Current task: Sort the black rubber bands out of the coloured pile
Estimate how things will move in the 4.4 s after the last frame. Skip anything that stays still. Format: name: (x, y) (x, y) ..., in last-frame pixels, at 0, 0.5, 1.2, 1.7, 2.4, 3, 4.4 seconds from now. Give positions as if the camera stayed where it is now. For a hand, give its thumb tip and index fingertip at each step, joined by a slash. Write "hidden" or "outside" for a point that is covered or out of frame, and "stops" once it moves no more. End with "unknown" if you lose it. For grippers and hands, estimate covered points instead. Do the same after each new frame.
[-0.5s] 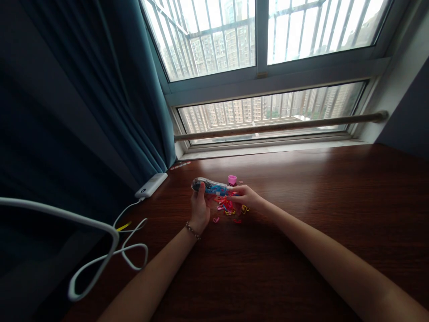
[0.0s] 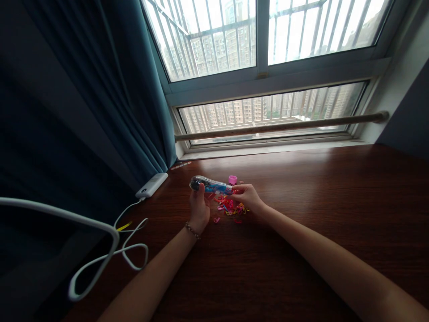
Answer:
left hand: (202, 184)/(204, 183) (203, 184)/(197, 177) (204, 182)/(207, 182) (216, 186)/(217, 184) (203, 183)/(205, 183) (212, 185)/(207, 176) (206, 182)/(209, 185)

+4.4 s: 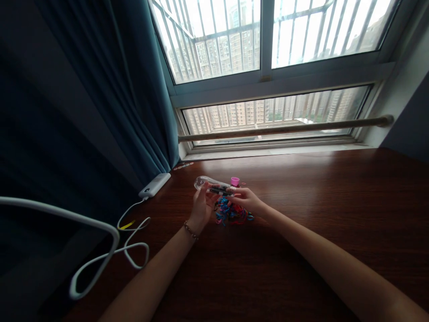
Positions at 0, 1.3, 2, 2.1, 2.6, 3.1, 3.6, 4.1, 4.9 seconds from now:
clear plastic bottle: (214, 186) (211, 182) (205, 181) (205, 181) (224, 181) (203, 177) (205, 179) (227, 188) (233, 191)
pink bottle cap: (235, 181) (235, 181) (235, 181) (235, 181) (235, 181) (235, 181) (233, 178) (252, 176) (254, 186)
left hand: (208, 183)/(211, 186) (204, 182)/(206, 179) (194, 178)/(199, 178) (195, 179)/(199, 178) (218, 188)/(215, 183) (214, 189)/(208, 183) (213, 189)/(208, 182) (227, 199)/(220, 186) (229, 202)/(225, 188)
right hand: (227, 199)/(222, 195) (230, 198)/(229, 193) (230, 199)/(227, 196) (231, 199)/(228, 196) (238, 184)/(236, 186) (240, 181)/(238, 184) (228, 180)/(232, 172) (252, 179)/(249, 171) (255, 177)/(249, 176)

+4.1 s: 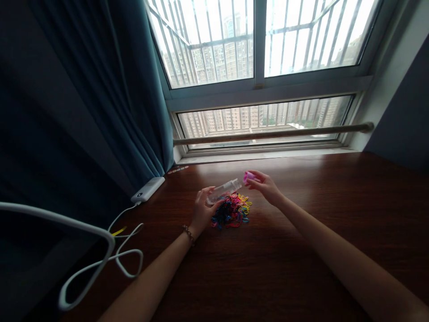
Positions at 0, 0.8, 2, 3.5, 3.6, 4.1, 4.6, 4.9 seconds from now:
clear plastic bottle: (223, 191) (229, 193) (228, 192) (248, 174) stops
pink bottle cap: (248, 178) (249, 188) (245, 186) (247, 161) stops
pile of coloured rubber bands: (233, 210) (233, 210) (233, 210) (233, 210) (233, 210) (220, 205) (210, 205) (211, 205)
left hand: (223, 201)/(216, 188) (225, 204)/(221, 190) (225, 202)/(219, 191) (253, 182)/(247, 174) (253, 183)/(245, 176) (247, 199)/(246, 191) (240, 192)/(236, 181) (253, 180)/(244, 168)
right hand: (248, 181)/(245, 173) (250, 179)/(245, 179) (244, 191)/(241, 185) (268, 176)/(265, 185) (268, 176)/(265, 185) (268, 178)/(265, 186) (266, 180)/(264, 186) (265, 181)/(263, 187)

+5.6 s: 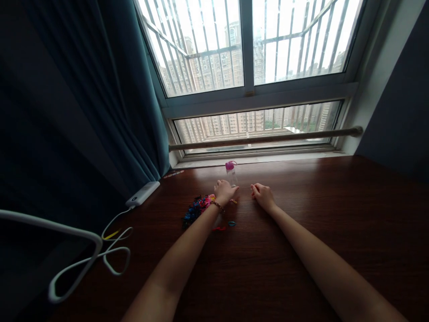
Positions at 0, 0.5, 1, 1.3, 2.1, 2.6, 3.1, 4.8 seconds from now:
left hand: (239, 188)/(228, 185) (224, 193)/(223, 191) (234, 226)/(242, 213) (216, 210)/(221, 200) (222, 211)/(225, 212) (229, 197)/(222, 191) (216, 204)/(213, 193) (216, 231)/(213, 215)

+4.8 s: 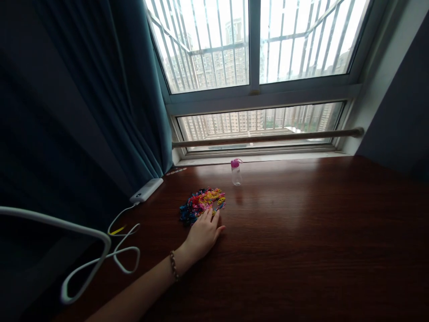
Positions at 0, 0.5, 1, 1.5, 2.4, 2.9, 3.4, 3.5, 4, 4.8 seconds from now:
clear plastic bottle: (236, 176) (236, 176) (236, 176) (236, 176) (237, 175) (245, 203) (246, 212) (245, 211) (246, 212) (238, 201)
pink bottle cap: (235, 164) (235, 164) (235, 164) (235, 164) (236, 163) (261, 192) (265, 205) (264, 204) (264, 209) (255, 192)
left hand: (223, 226)/(219, 210) (224, 229)/(220, 214) (221, 219)/(222, 211) (239, 211)/(241, 204) (242, 178)/(235, 174) (245, 215)/(241, 201) (245, 219)/(238, 213) (243, 215)/(238, 214) (241, 212)/(236, 208) (227, 200)/(230, 207)

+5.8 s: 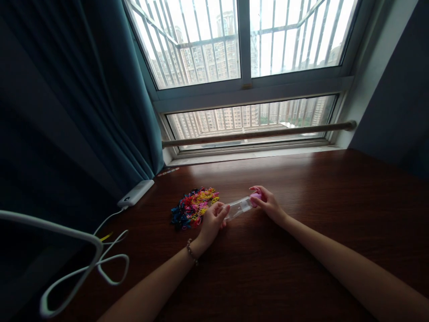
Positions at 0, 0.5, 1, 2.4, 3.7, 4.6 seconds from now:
clear plastic bottle: (238, 207) (248, 191) (284, 166) (283, 167) (276, 162) (280, 163)
pink bottle cap: (255, 199) (263, 183) (285, 152) (285, 153) (289, 154) (291, 171)
left hand: (228, 206)/(227, 211) (233, 211)/(233, 203) (243, 225)/(244, 217) (196, 223)/(185, 203) (279, 166)/(271, 158) (282, 170)/(278, 163)
right hand: (252, 198)/(251, 189) (244, 201)/(243, 194) (281, 170)/(285, 165) (280, 176)/(291, 165) (284, 157)/(284, 152) (287, 171)/(291, 167)

